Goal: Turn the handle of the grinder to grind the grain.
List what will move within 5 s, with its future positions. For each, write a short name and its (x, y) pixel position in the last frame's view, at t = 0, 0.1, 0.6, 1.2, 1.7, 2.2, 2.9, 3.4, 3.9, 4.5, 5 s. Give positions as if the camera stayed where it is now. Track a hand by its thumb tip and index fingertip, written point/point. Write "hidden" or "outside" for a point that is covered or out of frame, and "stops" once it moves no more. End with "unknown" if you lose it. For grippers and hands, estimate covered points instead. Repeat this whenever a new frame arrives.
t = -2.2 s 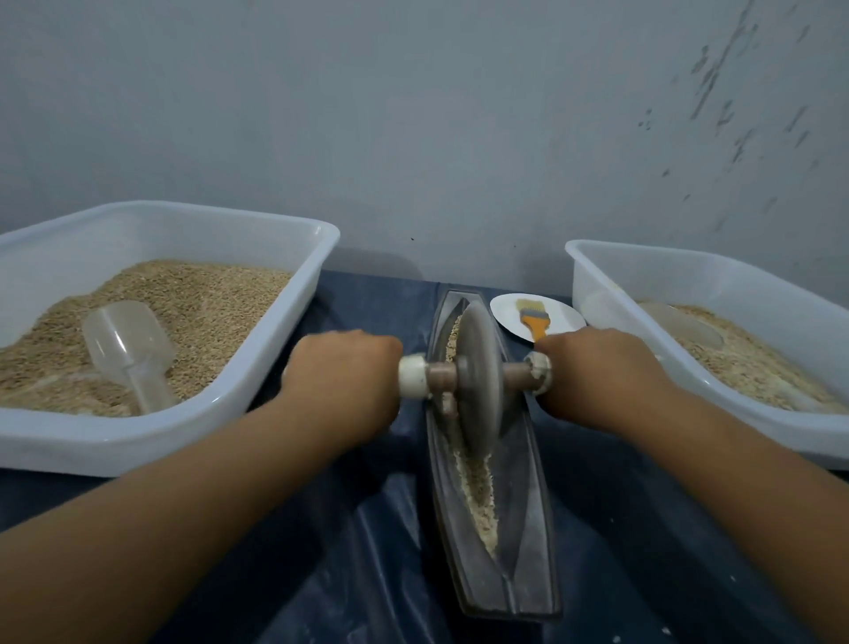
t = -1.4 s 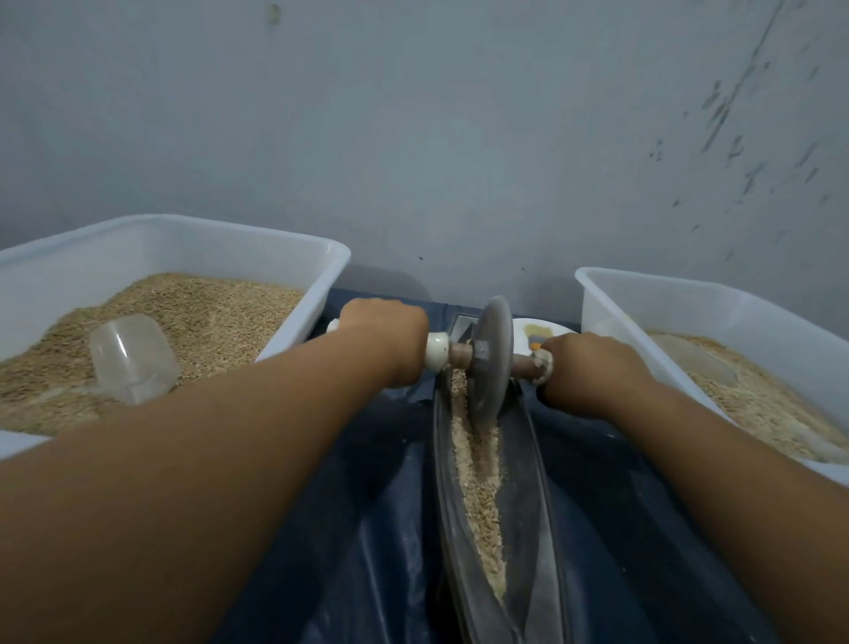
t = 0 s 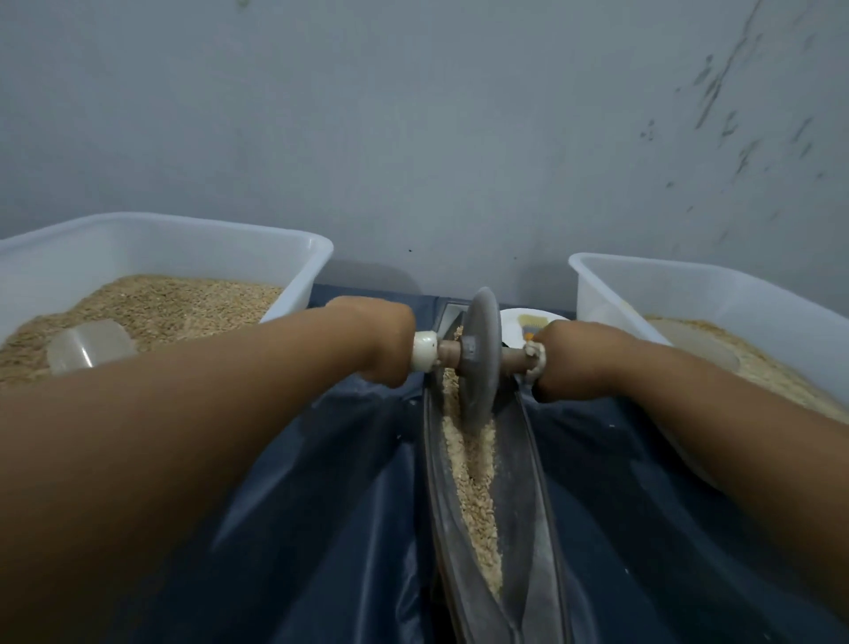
metal grinding wheel with axle handles: (480, 357) (474, 380) (486, 379) (494, 481) (481, 417) (482, 394) (491, 361) (480, 368) (480, 369) (482, 405) (477, 378)
left hand: (392, 375)/(397, 354) (381, 409)/(388, 382) (390, 392)/(399, 366) (357, 510)/(373, 479) (381, 439)/(391, 415) (386, 412)/(395, 391) (403, 360)/(411, 338) (396, 384)/(400, 366) (399, 376)/(404, 356) (381, 421)/(392, 399) (396, 402)/(398, 378)
right hand: (537, 389)/(546, 379) (545, 412)/(553, 397) (545, 418)/(555, 408) (594, 539)/(596, 516) (551, 448)/(562, 438) (551, 418)/(559, 415) (546, 397)/(554, 388) (548, 389)/(557, 386) (543, 393)/(554, 384) (554, 437)/(560, 423) (540, 388)/(539, 377)

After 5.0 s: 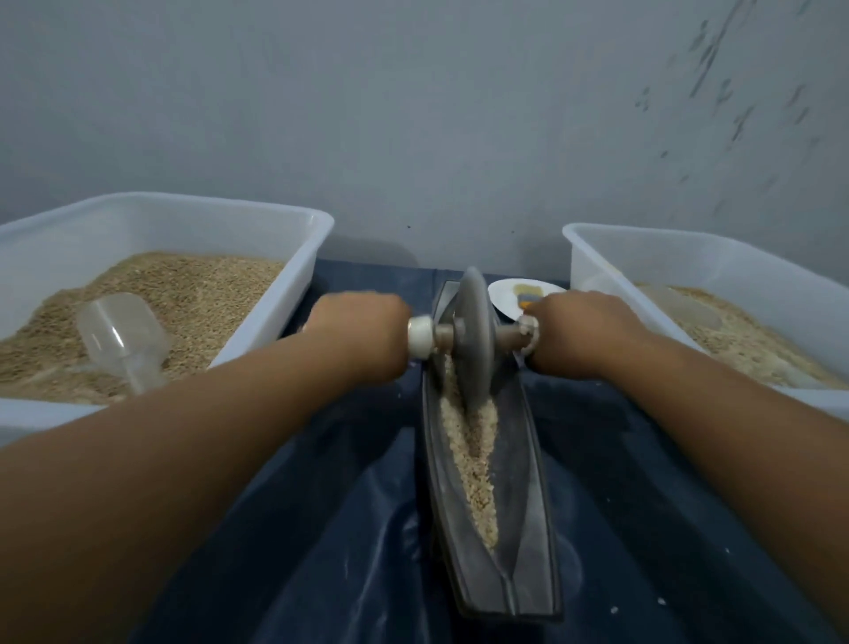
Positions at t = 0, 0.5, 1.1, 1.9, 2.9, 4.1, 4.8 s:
metal grinding wheel with axle handles: (472, 339) (482, 336) (478, 338) (490, 371) (480, 375) (476, 354) (475, 356)
left hand: (398, 361)/(399, 340) (404, 350)/(406, 325) (397, 355)/(406, 337) (400, 370)/(411, 346) (394, 374)/(405, 357) (395, 359)/(406, 346) (390, 362)/(400, 348)
right hand: (532, 347)/(530, 338) (531, 356)/(539, 342) (530, 358)/(544, 351) (537, 402)/(550, 394) (539, 400)/(552, 390) (531, 368)/(543, 365) (538, 358)/(548, 363)

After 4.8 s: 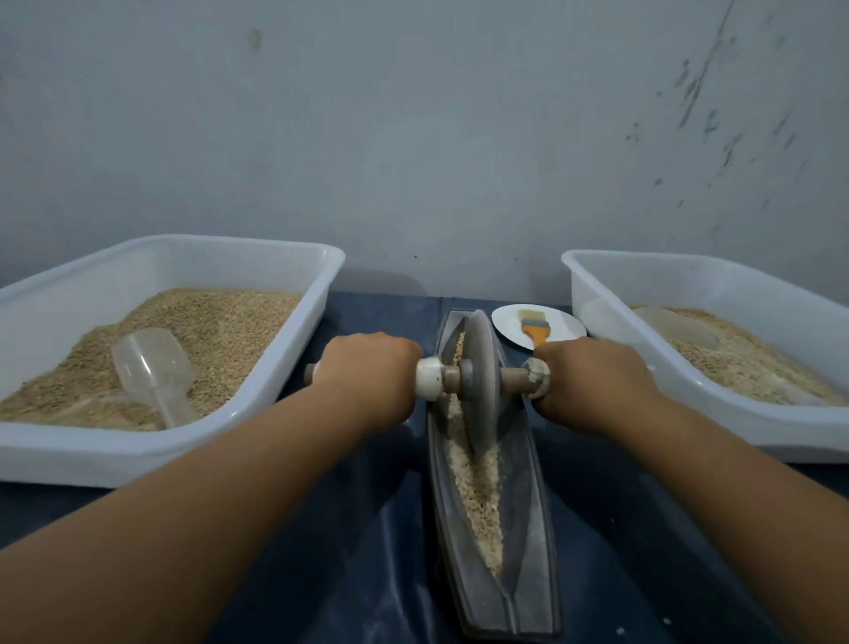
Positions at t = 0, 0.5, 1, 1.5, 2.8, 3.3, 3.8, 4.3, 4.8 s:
metal grinding wheel with axle handles: (479, 380) (487, 441) (504, 449) (483, 375) (479, 345) (480, 345) (484, 400) (496, 444) (497, 437)
left hand: (399, 387)/(408, 374) (384, 442)/(383, 432) (395, 441)/(404, 428) (404, 379)/(410, 368) (411, 362)/(414, 344) (416, 357)/(417, 334) (401, 412)/(412, 391) (388, 451)/(403, 431) (399, 438)/(410, 419)
right hand: (539, 381)/(549, 385) (570, 463)/(584, 450) (577, 492)/(565, 466) (538, 391)/(551, 387) (538, 360)/(544, 356) (535, 355)/(537, 348) (559, 426)/(566, 416) (594, 475)/(606, 461) (576, 467)/(587, 459)

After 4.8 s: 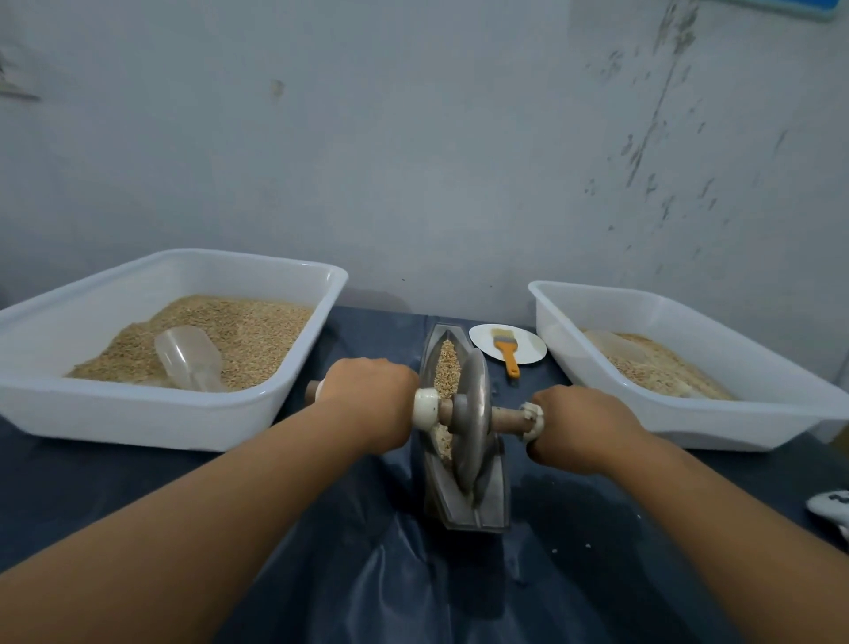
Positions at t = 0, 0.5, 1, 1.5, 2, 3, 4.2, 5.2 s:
metal grinding wheel with axle handles: (471, 416) (470, 417) (469, 402) (464, 408) (479, 417) (468, 415) (462, 399) (454, 378)
left hand: (395, 415)/(405, 400) (391, 416)/(403, 404) (394, 402)/(404, 389) (389, 416)/(392, 405) (401, 408)/(406, 395) (393, 414)/(400, 400) (392, 402)/(400, 394) (397, 378)/(401, 367)
right hand: (529, 440)/(537, 434) (532, 451)/(536, 438) (525, 435)/(530, 423) (525, 440)/(532, 429) (530, 461)/(527, 450) (525, 435)/(537, 428) (516, 425)/(525, 415) (502, 391)/(510, 386)

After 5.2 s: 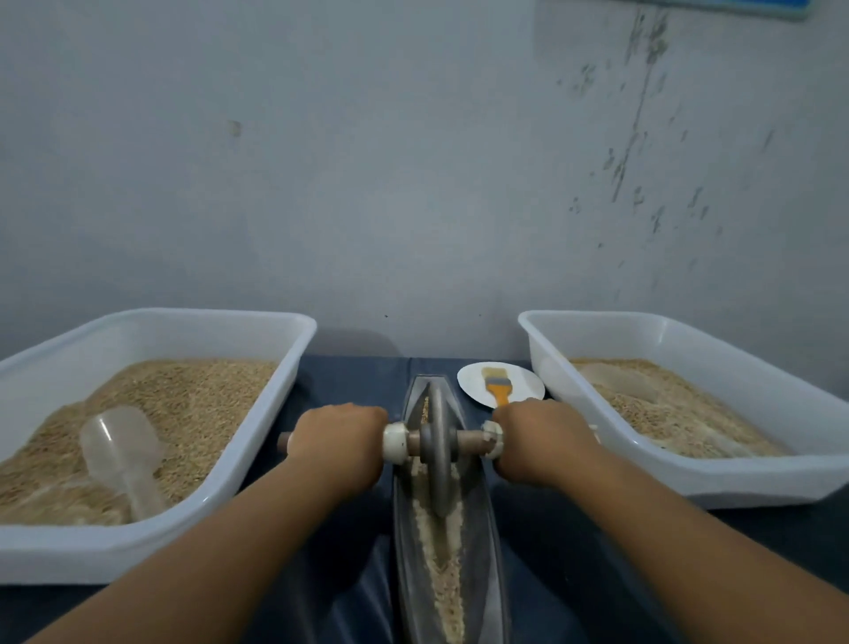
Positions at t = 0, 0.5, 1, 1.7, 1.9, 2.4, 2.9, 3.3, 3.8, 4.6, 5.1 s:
metal grinding wheel with axle handles: (438, 444) (440, 417) (447, 421) (446, 471) (456, 498) (449, 471) (459, 493) (458, 518) (448, 507) (450, 477) (440, 477)
left hand: (371, 450)/(375, 437) (385, 438)/(383, 416) (384, 436)/(386, 413) (368, 485)/(375, 468) (364, 504)/(378, 486) (370, 479)/(376, 466) (370, 494)/(373, 482) (367, 510)/(366, 502) (365, 511)/(360, 504) (379, 479)/(384, 467) (371, 482)/(373, 474)
right hand: (496, 454)/(505, 448) (489, 430)/(494, 419) (493, 438)/(504, 433) (508, 497)/(517, 486) (526, 533)/(534, 520) (505, 485)/(515, 479) (518, 522)/(531, 511) (531, 548)/(542, 534) (517, 511)/(532, 505) (515, 493)/(518, 487) (514, 475)/(516, 473)

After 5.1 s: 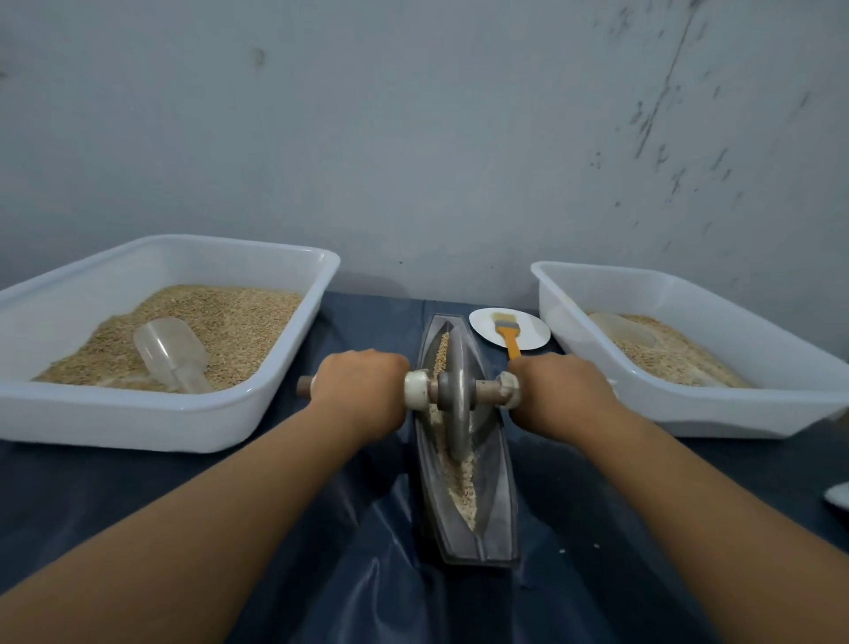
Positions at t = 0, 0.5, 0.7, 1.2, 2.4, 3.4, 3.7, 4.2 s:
metal grinding wheel with axle handles: (455, 392) (468, 394) (476, 423) (459, 416) (458, 390) (463, 389) (463, 416) (469, 421)
left hand: (394, 392)/(397, 385) (402, 388)/(407, 377) (395, 416)/(399, 401) (384, 423)/(381, 415) (403, 381)/(401, 376) (405, 380)/(405, 371) (378, 427)/(383, 414) (378, 427)/(388, 413)
right hand: (520, 396)/(523, 392) (523, 412)/(530, 407) (534, 439)/(551, 437) (528, 411)/(538, 412) (514, 391)/(520, 391) (514, 388)/(524, 393) (530, 430)/(542, 423) (537, 440)/(547, 431)

